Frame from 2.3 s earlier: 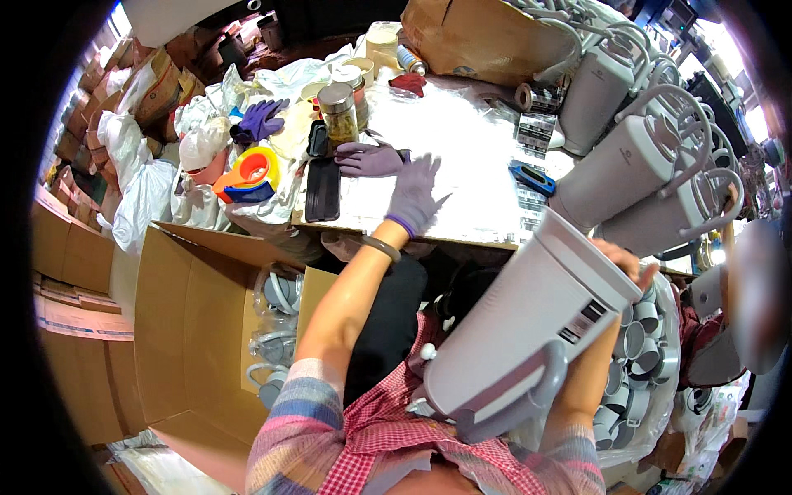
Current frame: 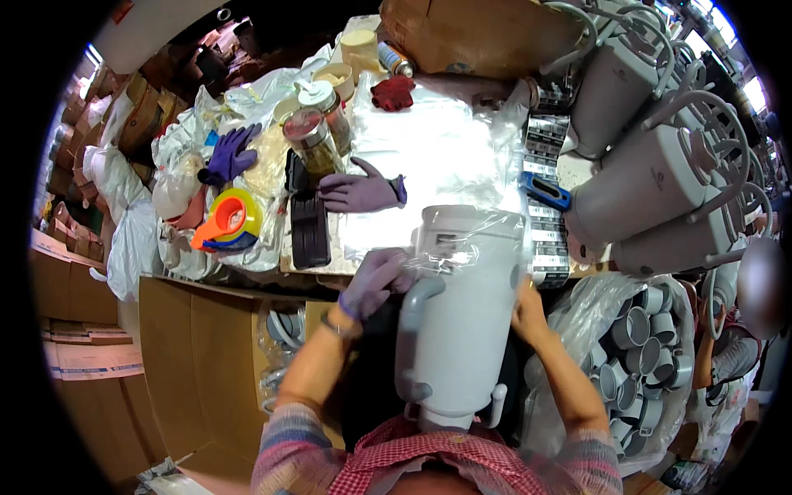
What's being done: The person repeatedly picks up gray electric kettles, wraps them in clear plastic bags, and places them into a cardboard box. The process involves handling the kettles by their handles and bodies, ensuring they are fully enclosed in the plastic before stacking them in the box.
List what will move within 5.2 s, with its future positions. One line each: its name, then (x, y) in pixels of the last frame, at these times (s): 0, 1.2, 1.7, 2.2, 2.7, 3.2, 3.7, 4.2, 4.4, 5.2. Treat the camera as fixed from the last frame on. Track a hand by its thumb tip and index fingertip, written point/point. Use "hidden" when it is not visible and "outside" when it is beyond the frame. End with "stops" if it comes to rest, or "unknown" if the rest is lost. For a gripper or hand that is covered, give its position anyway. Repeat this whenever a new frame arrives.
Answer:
gray kettle: (460, 316) (197, 460) (258, 466) (286, 444) (292, 423) stops
gray kettle: (637, 188) (637, 188) (637, 188) (637, 188) (654, 192) (550, 338) (381, 388) (372, 401) (367, 403) (429, 325)
clear plastic bag: (468, 241) (215, 459) (279, 447) (303, 437) (295, 404) hidden hidden hidden hidden hidden
gray cup lid: hidden hidden hidden hidden hidden hidden (633, 342) (483, 397) (489, 400) (439, 428)
left hand: (413, 278)/(409, 280) (139, 465)/(126, 446) (262, 460)/(271, 466) (295, 443)/(289, 450) (244, 411)/(227, 416) (400, 380)/(344, 306) (318, 410)/(307, 389) (310, 421)/(300, 394) (312, 425)/(303, 403) (465, 372)/(468, 358)

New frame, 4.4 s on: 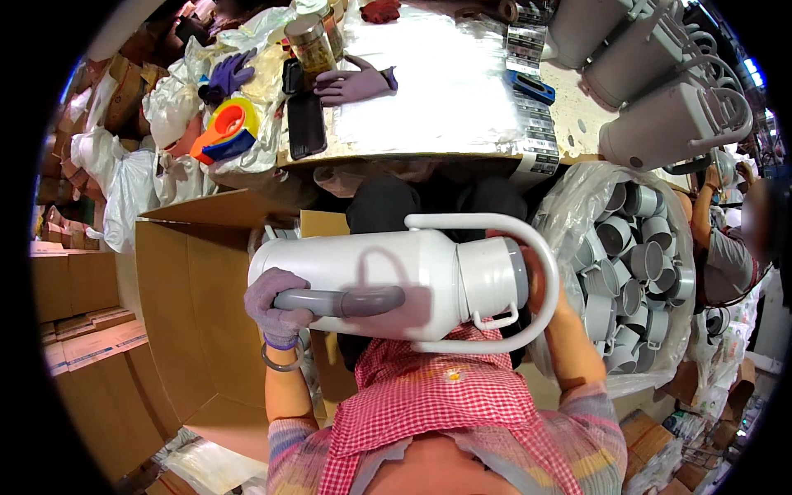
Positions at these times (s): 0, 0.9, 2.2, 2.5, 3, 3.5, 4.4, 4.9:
gray kettle: (365, 285) (424, 179) (439, 185) (498, 191) (537, 219) (475, 197) (477, 167) (477, 167)
clear plastic bag: hidden hidden hidden hidden (442, 97) (440, 74) (471, 51) (471, 52)
gray cup lid: (493, 277) (436, 301) (443, 292) (446, 295) (450, 299) (453, 303) (460, 286) (460, 286)
black barcode sticker: hidden (548, 155) (449, 125) (551, 187) (611, 230) (473, 140) (472, 97) (472, 97)
left hand: (306, 301)/(298, 283) (464, 214)/(466, 193) (436, 120)/(416, 96) (423, 87)/(420, 63) (446, 140)/(430, 136) (424, 121)/(424, 104) (396, 59)/(415, 53) (401, 34)/(414, 38)
right hand: (517, 244)/(501, 234) (547, 164)/(547, 151) (478, 119)/(500, 94) (612, 130)/(558, 133) (655, 185)/(626, 177) (511, 92)/(507, 112) (524, 73)/(533, 66) (514, 56)/(512, 54)

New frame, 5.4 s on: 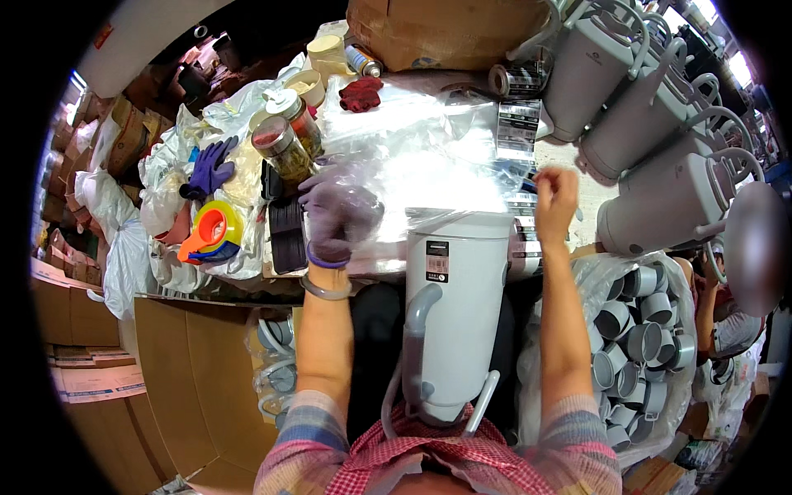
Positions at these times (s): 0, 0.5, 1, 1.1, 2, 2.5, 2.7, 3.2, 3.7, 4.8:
gray kettle: (453, 312) (453, 312) (438, 330) (445, 334) outside (189, 456) (229, 446) (269, 439) hidden hidden
gray kettle: (662, 208) (662, 208) (662, 208) (662, 208) (662, 208) (662, 208) (662, 208) (662, 208) (659, 198) (390, 420)
clear plastic bag: (439, 173) (437, 168) (440, 275) (443, 275) (581, 455) (188, 464) (229, 446) (271, 439) hidden hidden
gray cup lid: (438, 412) (438, 412) (435, 421) (435, 423) (208, 479) (154, 473) hidden hidden hidden hidden
black barcode sticker: (437, 261) (437, 261) (417, 270) (428, 262) hidden hidden hidden hidden hidden hidden
left hand: (348, 195)/(365, 195) (312, 192)/(336, 184) (416, 358)/(405, 323) (422, 335)/(412, 309) outside (141, 479)/(132, 465) (199, 456)/(191, 455) (259, 420)/(252, 416) (222, 387)/(206, 383) (294, 394)/(300, 386)
right hand: (538, 174)/(536, 169) (518, 152)/(520, 142) (499, 381)/(494, 360) (472, 405)/(495, 365) (588, 407)/(592, 397) (489, 315)/(479, 314) (435, 336)/(435, 330) (591, 345)/(600, 328) (757, 172)/(738, 165) (582, 387)/(547, 368)

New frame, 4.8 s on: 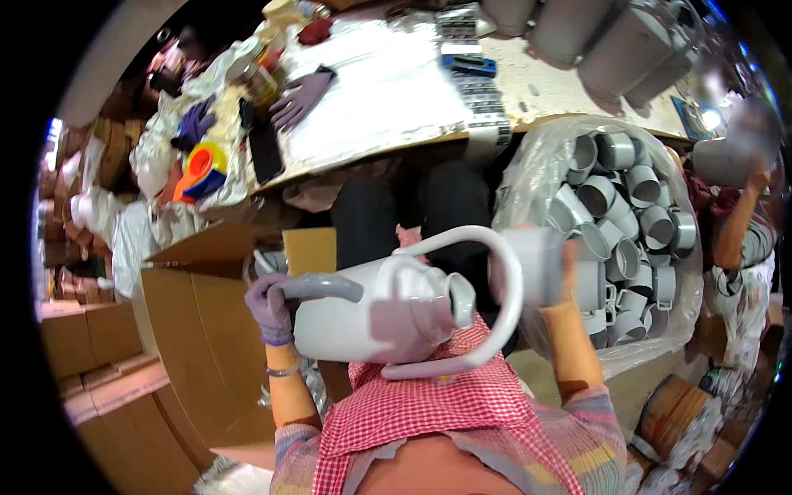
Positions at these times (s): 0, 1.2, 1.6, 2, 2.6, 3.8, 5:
gray kettle: (377, 309) (374, 178) (388, 174) (391, 179) (380, 174) (399, 175) (390, 154)
clear plastic bag: hidden hidden hidden hidden (346, 75) (340, 80) (367, 44)
gray cup lid: (530, 266) (398, 280) (412, 267) (406, 269) (389, 259) (386, 274) (389, 249)
black barcode sticker: hidden hidden (507, 126) (423, 108) (384, 117) (415, 131) (407, 129)
left hand: (278, 289)/(286, 283) (396, 150)/(394, 142) (343, 92)/(341, 99) (358, 97)/(355, 102) (361, 101)/(358, 100) (306, 122)/(301, 115) (298, 55)/(318, 46)
right hand: (569, 244)/(530, 232) (508, 137)/(511, 128) (512, 146)/(516, 138) (431, 104)/(426, 87) (383, 120)/(395, 96) (419, 77)/(424, 99) (443, 46)/(446, 40)

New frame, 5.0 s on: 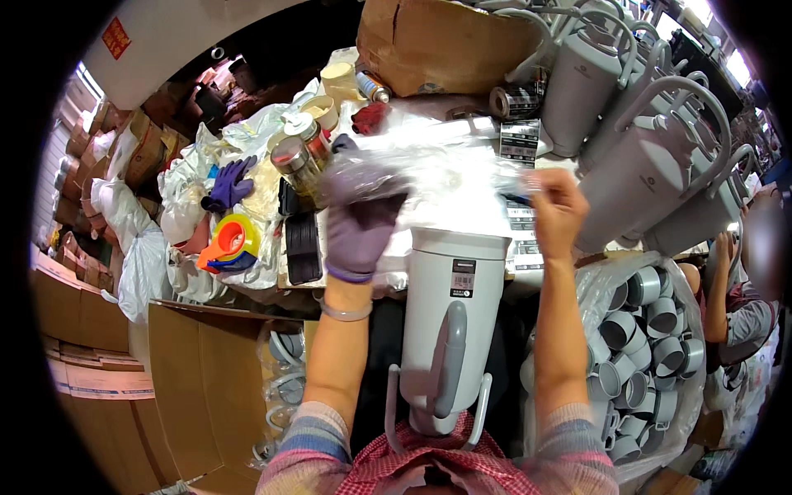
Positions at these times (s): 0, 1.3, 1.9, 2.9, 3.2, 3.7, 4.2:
gray kettle: (448, 324) (421, 317) (215, 458) (276, 425) hidden hidden hidden
gray kettle: (631, 186) (631, 186) (631, 186) (631, 186) (631, 190) (538, 352) (398, 358)
clear plastic bag: (439, 176) (401, 244) (212, 464) (280, 425) hidden hidden hidden
gray cup lid: (433, 420) (468, 420) hidden hidden hidden hidden hidden
left hand: (364, 177)/(387, 169) (370, 303)/(346, 301) unknown
right hand: (516, 190)/(520, 185) (476, 424)/(478, 424) (675, 304)/(652, 240) (579, 331)/(588, 310) (715, 136)/(727, 139) (740, 379)/(707, 377) (604, 317)/(604, 302)

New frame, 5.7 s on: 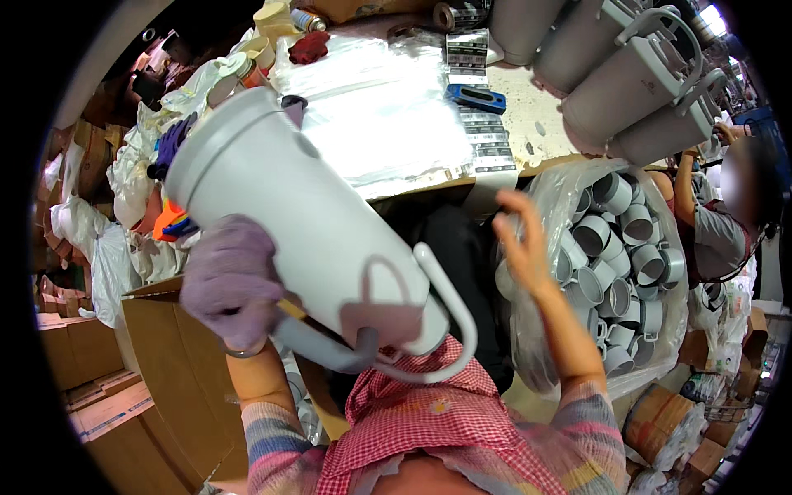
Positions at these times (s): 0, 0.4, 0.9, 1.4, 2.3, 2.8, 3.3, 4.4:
gray kettle: (309, 229) (367, 236) (380, 230) (392, 239) (404, 237) (491, 251) (422, 233) (404, 211)
clear plastic bag: hidden hidden hidden hidden (355, 106) (383, 155) (392, 79) (377, 134)
gray cup lid: (423, 332) (419, 333) (430, 323) (421, 340) (415, 340) (418, 342) (421, 343) (451, 307)
black barcode sticker: hidden hidden (496, 180) (426, 187) (407, 198) (567, 265) (416, 187) (329, 137)
left hand: (291, 287)/(282, 291) (412, 253)/(403, 241) (335, 155)/(328, 134) (362, 152)/(344, 143) (374, 171)/(361, 148) (390, 199)/(386, 195) (344, 81)/(360, 81) (338, 198)/(335, 203)
right hand: (504, 216)/(499, 202) (508, 204)/(501, 171) (500, 191)/(499, 185) (436, 178)/(431, 158) (436, 107)/(429, 116) (634, 196)/(584, 202) (423, 106)/(430, 112) (471, 332)/(471, 334)

